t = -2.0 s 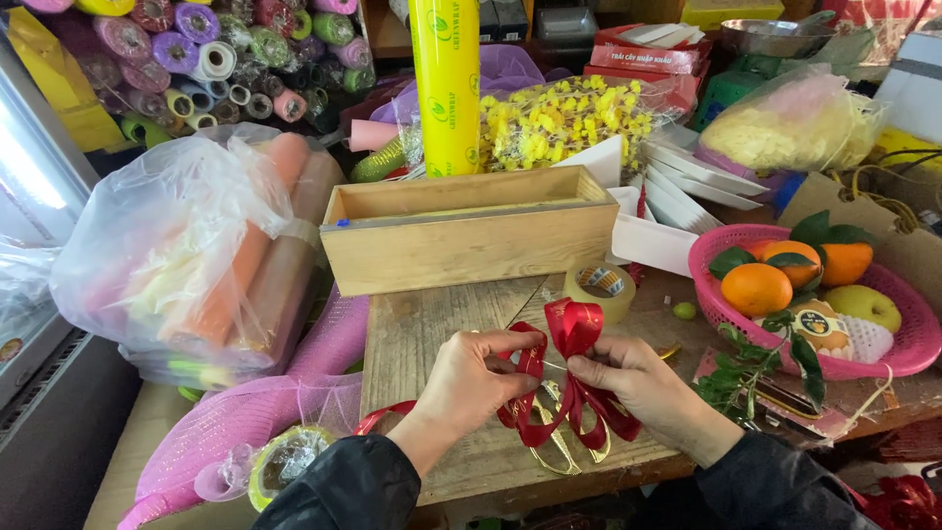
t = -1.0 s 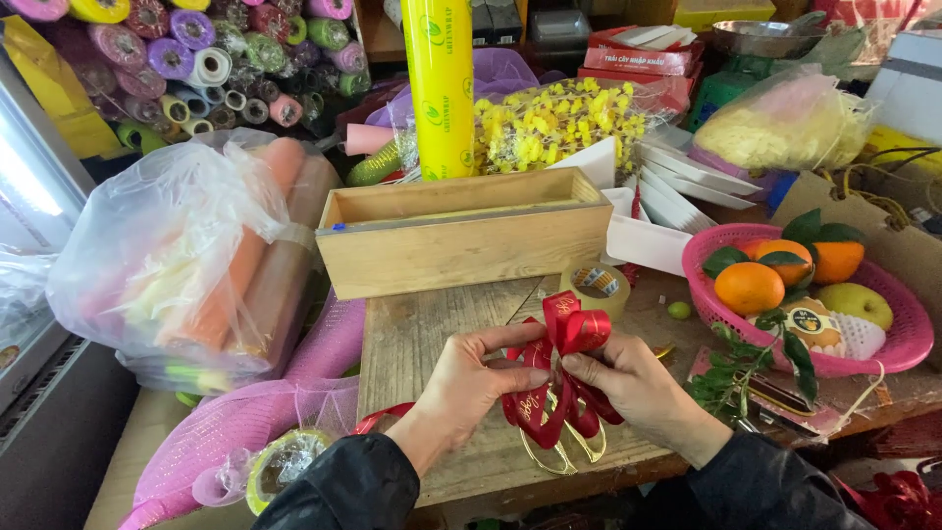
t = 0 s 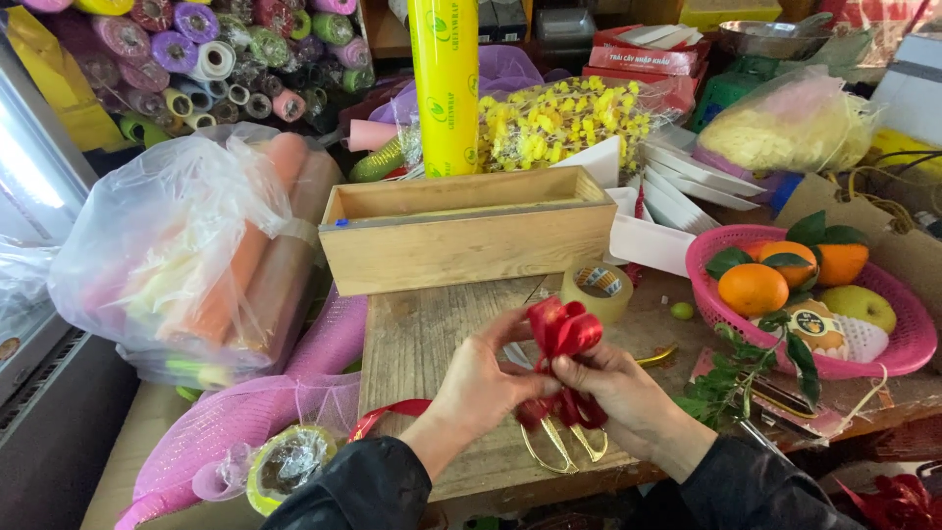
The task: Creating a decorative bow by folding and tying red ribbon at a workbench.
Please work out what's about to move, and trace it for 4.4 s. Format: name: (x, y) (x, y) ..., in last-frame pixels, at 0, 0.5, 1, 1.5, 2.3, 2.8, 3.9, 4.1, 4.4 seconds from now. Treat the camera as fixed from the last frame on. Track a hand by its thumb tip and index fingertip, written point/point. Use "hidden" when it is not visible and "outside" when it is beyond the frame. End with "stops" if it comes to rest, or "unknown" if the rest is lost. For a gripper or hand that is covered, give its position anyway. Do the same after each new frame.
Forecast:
red ribbon bow: (562, 361) (570, 350) (566, 338) (499, 322) (368, 315) (336, 320) (370, 299) (373, 295) (392, 297)
yellow-handled pruning shears: (645, 365) (645, 365) (645, 365) (645, 365) (645, 365) (645, 365) (623, 376) (616, 350) (533, 405)
left hand: (560, 385)/(545, 314) (567, 361)/(546, 347) (558, 354)/(545, 353) (490, 328)/(486, 311) (364, 321)/(357, 308) (339, 321)/(332, 311) (373, 302)/(375, 297) (375, 301)/(378, 294) (398, 301)/(401, 298)
right hand: (558, 362)/(548, 361) (561, 336)/(554, 336) (555, 338)/(542, 350) (494, 313)/(500, 301) (410, 454)/(408, 440) (480, 456)/(468, 454) (630, 407)/(624, 369) (600, 390)/(602, 345) (551, 432)/(536, 392)

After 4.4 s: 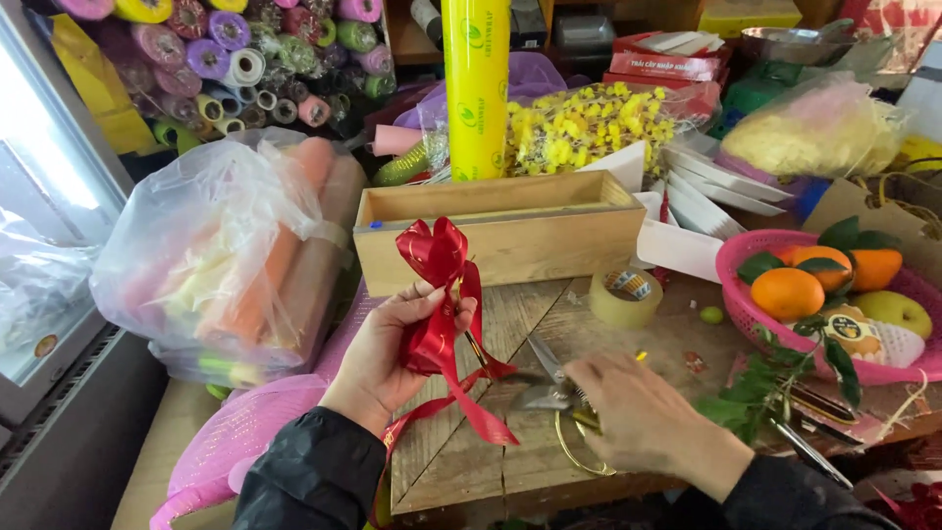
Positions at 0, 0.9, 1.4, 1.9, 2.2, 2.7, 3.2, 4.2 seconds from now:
red ribbon bow: (436, 294) (516, 348) (487, 333) (504, 343) (501, 330) (496, 318) (528, 339) (523, 330)
yellow-handled pruning shears: (571, 403) (706, 390) stops
gold twist tie: (474, 346) hidden hidden (531, 338) (531, 340) (529, 319) (534, 315) (544, 307)
left hand: (441, 298)/(444, 295) (522, 341)/(514, 336) (487, 328)/(479, 319) (509, 336)/(495, 329) (501, 325)/(493, 324) (501, 312)/(490, 317) (515, 338)/(516, 328) (520, 310)/(525, 302)
right hand: (587, 432)/(572, 391) (557, 335)/(553, 301) (570, 415)/(585, 432) (547, 347)/(552, 361) (552, 350)/(558, 364) (554, 342)/(545, 316) (536, 325)/(517, 326) (561, 329)/(555, 301)

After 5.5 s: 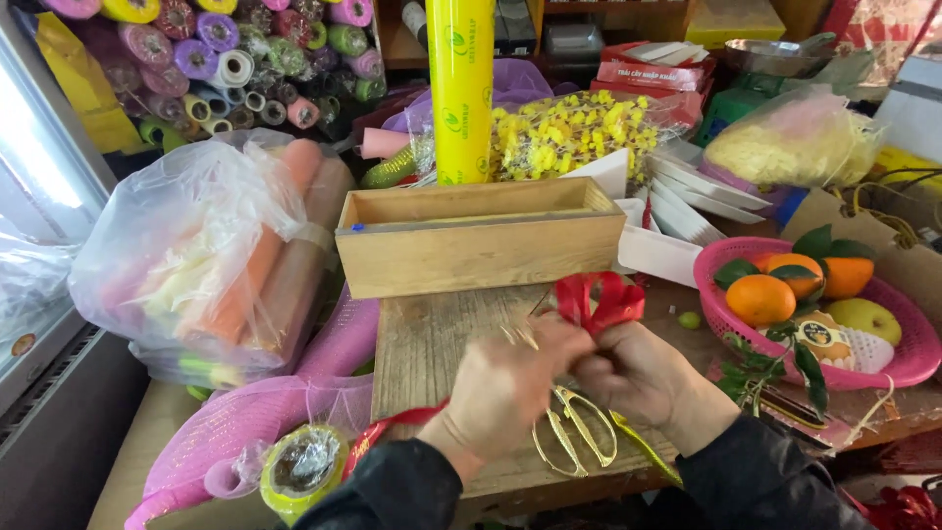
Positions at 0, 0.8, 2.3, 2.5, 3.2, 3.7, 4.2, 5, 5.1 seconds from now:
red ribbon bow: (593, 317) (548, 346) (540, 357) (540, 365) (474, 356) (495, 321) (552, 337) stops
gold twist tie: hidden (576, 345) (552, 342) (555, 351) (494, 323) (488, 286) (589, 283) (609, 316) (611, 316)
left hand: (557, 349)/(582, 333) (549, 330)/(557, 322) (539, 343)/(539, 330) (544, 348)/(542, 331) (469, 322)/(468, 321) (487, 329)/(490, 311) (537, 330)/(506, 294) (543, 350)/(535, 324) (549, 356)/(533, 322)
right hand: (571, 334)/(564, 331) (571, 326)/(565, 328) (567, 345)/(566, 322) (557, 346)/(551, 334) (581, 368)/(576, 357) (520, 325)/(521, 307) (562, 308)/(561, 305) (569, 309)/(568, 316) (573, 310)/(572, 315)

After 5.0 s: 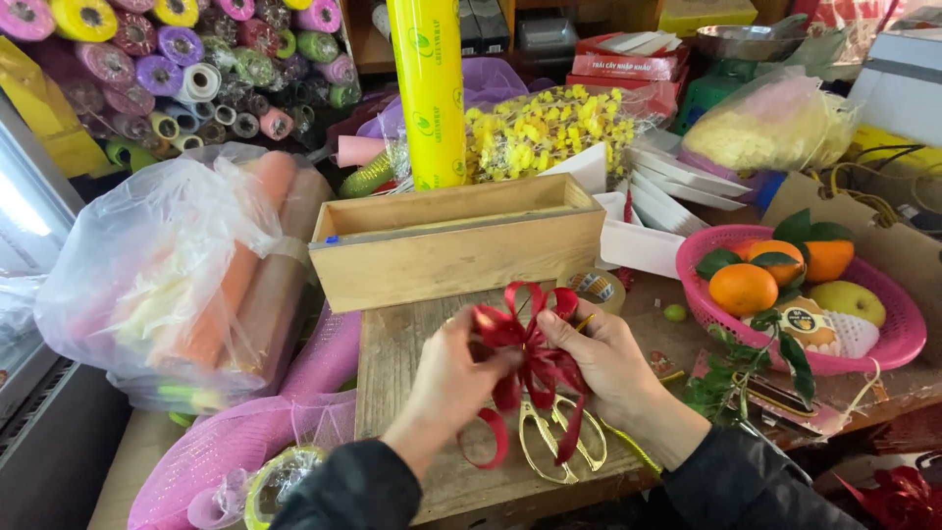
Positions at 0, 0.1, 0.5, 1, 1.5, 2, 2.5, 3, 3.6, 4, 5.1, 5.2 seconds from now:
red ribbon bow: (530, 347) (529, 347) (597, 302) (441, 348) (442, 353) (438, 346) (458, 372) (453, 370) (447, 353) (435, 326) (460, 324) (460, 324)
gold-handled scissors: (551, 424) (551, 424) (551, 424) (537, 407) (531, 407) (542, 381) (521, 400) (512, 404) (524, 393) (513, 400) (495, 404) (495, 403)
long red ribbon strip: hidden hidden (423, 447) (412, 433) (390, 428) (381, 431) (390, 445) (392, 448) (392, 450) (401, 424) hidden hidden
left hand: (518, 360)/(510, 333) (524, 367)/(508, 332) (470, 388)/(472, 362) (442, 380)/(444, 368) (422, 360)/(422, 346) (429, 361)/(423, 308) (453, 355)/(442, 288) (457, 355)/(441, 285) (441, 328)/(424, 276) (402, 288)/(413, 259) (427, 299)/(420, 268) (426, 299)/(421, 268)
right hand: (543, 316)/(542, 324) (547, 317)/(546, 322) (615, 270)/(606, 271) (541, 465)/(562, 427) (538, 419)/(548, 421) (544, 416)/(535, 373) (541, 384)/(513, 382) (523, 417)/(516, 420) (554, 418)/(530, 376) (554, 387)/(479, 390) (500, 375)/(490, 424) (499, 375)/(493, 427)

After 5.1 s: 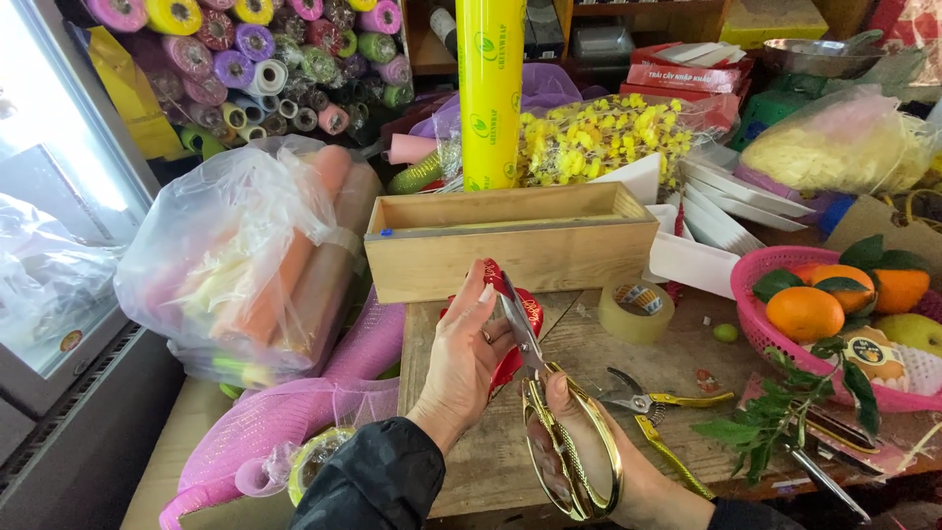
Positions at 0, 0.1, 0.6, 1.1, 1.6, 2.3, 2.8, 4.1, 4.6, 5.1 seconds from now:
red ribbon bow: (512, 321) (512, 321) (510, 320) (461, 329) (514, 380) outside outside hidden hidden hidden
gold-handled scissors: (551, 400) (551, 400) (551, 399) (559, 420) (582, 450) stops
long red ribbon strip: hidden hidden (482, 409) (437, 410) (450, 445) (485, 402) (527, 440) (349, 324) (492, 341) (489, 370)
left hand: (489, 292)/(478, 263) (488, 292)/(479, 263) (490, 293)/(483, 262) (423, 277)/(429, 258) (539, 373)/(544, 316) (514, 344)/(512, 312) (462, 369)/(457, 340) (345, 269)/(338, 216) (530, 301)/(514, 299) (499, 330)/(498, 334)
right hand: (556, 373)/(540, 421) (555, 373)/(543, 425) (566, 377)/(521, 397) (542, 426)/(551, 408) (558, 376)/(563, 301) outside outside (657, 366)/(653, 357) (591, 389)/(601, 393) (597, 351)/(593, 343)

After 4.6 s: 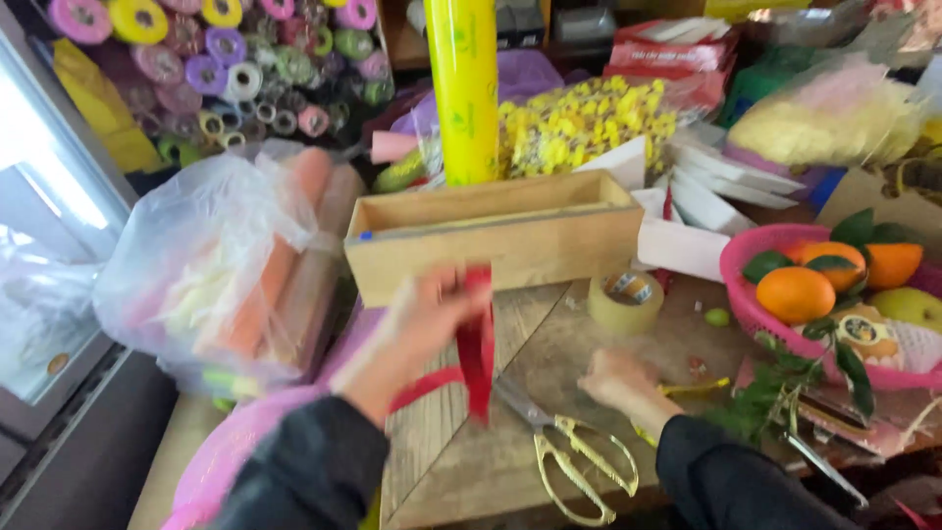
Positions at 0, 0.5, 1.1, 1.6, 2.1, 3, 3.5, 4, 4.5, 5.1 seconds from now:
long red ribbon strip: (473, 342) (473, 370) (526, 379) (568, 371) (542, 369) (539, 353) (555, 365) (548, 368) (550, 357) (556, 357)
left hand: (506, 301)/(492, 299) (478, 331)/(478, 334) (548, 359)/(551, 373) (547, 379)/(555, 347) (546, 359)/(542, 364) (540, 354)/(537, 355) (541, 372)/(543, 371) (552, 367)/(549, 368) (556, 368)/(559, 363) (556, 368)/(560, 359)
right hand: (580, 382)/(591, 386) (582, 345)/(579, 336) (583, 306)/(586, 271) (606, 306)/(594, 267) (635, 303)/(624, 274) (611, 326)/(593, 303) (603, 328)/(600, 333) (604, 325)/(597, 330) (577, 337)/(571, 335) (576, 337)/(568, 333)

